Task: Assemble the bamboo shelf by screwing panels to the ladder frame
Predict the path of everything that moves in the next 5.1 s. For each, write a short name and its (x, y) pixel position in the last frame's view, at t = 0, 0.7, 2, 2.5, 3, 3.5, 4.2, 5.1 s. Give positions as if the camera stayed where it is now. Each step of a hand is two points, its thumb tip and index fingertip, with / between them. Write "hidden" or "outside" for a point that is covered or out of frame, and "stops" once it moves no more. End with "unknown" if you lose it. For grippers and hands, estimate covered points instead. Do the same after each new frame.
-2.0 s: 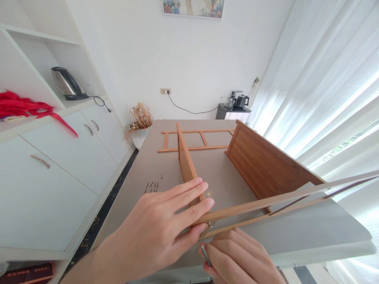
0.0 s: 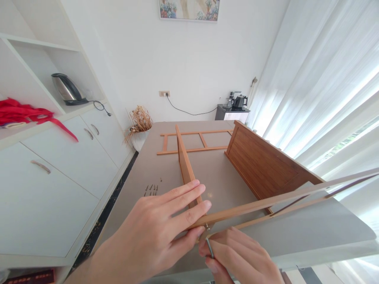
metal hex key: hidden (211, 239) (211, 252) (212, 239) (212, 239) (210, 237) stops

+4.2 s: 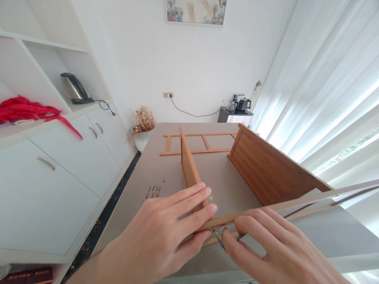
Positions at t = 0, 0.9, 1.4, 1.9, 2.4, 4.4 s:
metal hex key: (219, 240) (218, 240) (218, 240) hidden hidden (219, 258)
right hand: (239, 255)/(233, 246) (243, 245)/(233, 246) (244, 244)/(232, 246) unknown

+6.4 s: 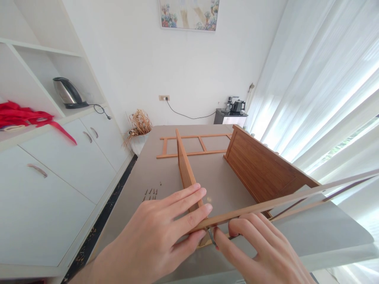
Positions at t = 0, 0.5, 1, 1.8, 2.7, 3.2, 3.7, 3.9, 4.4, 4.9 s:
metal hex key: (212, 239) (210, 240) (212, 248) (211, 238) stops
right hand: (236, 237)/(218, 235) (215, 247)/(211, 256) (217, 252)/(209, 255) (236, 248)/(217, 240) unknown

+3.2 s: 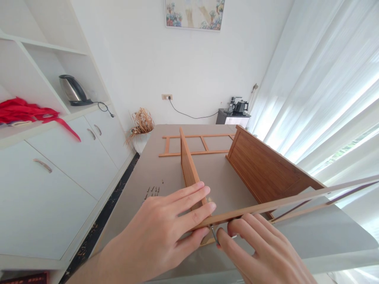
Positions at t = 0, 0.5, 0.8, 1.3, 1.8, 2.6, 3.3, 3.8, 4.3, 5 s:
right hand: (239, 239)/(220, 239) (238, 246)/(221, 239) (241, 243)/(223, 239) (212, 245)/(213, 267) unknown

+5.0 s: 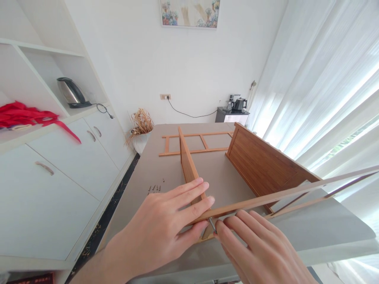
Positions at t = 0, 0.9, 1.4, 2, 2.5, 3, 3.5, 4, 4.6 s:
metal hex key: (214, 226) (213, 226) (213, 241) (212, 227) stops
right hand: (234, 237)/(221, 239) (209, 236)/(208, 254) (217, 246)/(217, 261) (222, 238)/(227, 255) (233, 239)/(226, 248) (214, 239)/(210, 252) (217, 236)/(220, 256) (219, 236)/(226, 258) (233, 237)/(228, 250)

